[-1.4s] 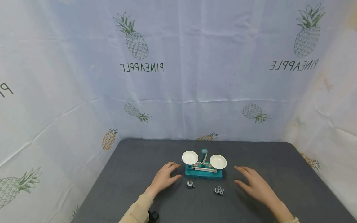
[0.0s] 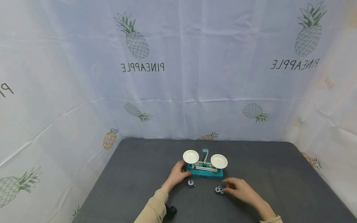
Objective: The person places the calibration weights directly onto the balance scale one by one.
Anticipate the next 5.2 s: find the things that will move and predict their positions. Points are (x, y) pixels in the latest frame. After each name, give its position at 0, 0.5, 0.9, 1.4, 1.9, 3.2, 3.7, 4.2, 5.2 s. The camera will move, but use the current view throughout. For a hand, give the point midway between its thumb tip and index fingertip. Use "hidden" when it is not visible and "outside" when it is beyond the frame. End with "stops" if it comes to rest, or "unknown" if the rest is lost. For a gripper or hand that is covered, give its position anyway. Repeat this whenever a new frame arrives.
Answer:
tiny silver calibration weight: (223, 190) (223, 190) (224, 189) (224, 189) (226, 187) (218, 161) (216, 161) stops
right hand: (224, 189) (224, 193) (224, 194) (224, 194) (226, 190) (219, 164) (216, 163) (215, 163) (219, 162)

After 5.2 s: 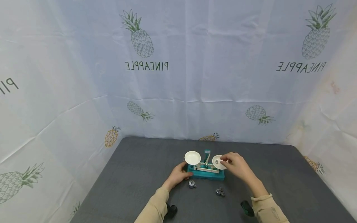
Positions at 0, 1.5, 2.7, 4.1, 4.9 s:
small silver calibration weight: (222, 194) (222, 194) (223, 194) (225, 169) (220, 160)
right hand: (221, 163) (225, 194) (223, 199) (225, 173) (221, 163)

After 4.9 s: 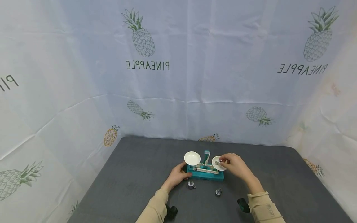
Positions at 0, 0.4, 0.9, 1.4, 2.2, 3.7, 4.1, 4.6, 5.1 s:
small silver calibration weight: (220, 190) (220, 190) (220, 190) (220, 190) (220, 190) (220, 190) (220, 190) (223, 189) (225, 184)
right hand: (221, 164) (220, 163) (220, 163) (221, 163) (225, 171) (220, 193) (220, 193) (223, 193) (225, 187)

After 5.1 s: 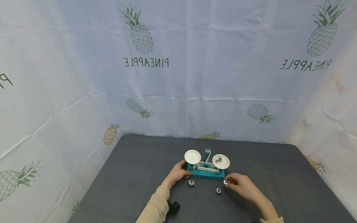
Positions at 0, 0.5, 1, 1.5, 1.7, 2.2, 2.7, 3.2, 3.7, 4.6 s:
small silver calibration weight: (225, 183) (227, 171) (225, 163) stops
right hand: (226, 186) (227, 174) (227, 166) (224, 164) (225, 164) (224, 164) (225, 163) (228, 169) (225, 178) (218, 192)

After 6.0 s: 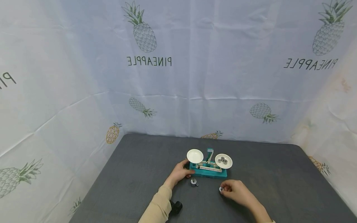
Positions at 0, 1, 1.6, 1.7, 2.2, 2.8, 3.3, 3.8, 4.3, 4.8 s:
medium silver calibration weight: (221, 190) (226, 171) (225, 163) (224, 162) stops
right hand: (221, 194) (228, 174) (226, 165) (225, 165) (223, 165) (222, 163) (222, 162) (228, 161) (230, 167) (227, 170)

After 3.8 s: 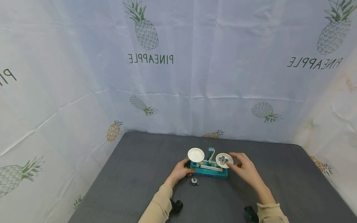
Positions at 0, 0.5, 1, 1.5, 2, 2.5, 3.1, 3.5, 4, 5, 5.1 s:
left hand: (195, 166) (195, 167) (195, 166) (195, 167) (195, 166) (195, 167) (193, 168) (193, 175) (196, 183) stops
right hand: (230, 161) (231, 167) (228, 169) stops

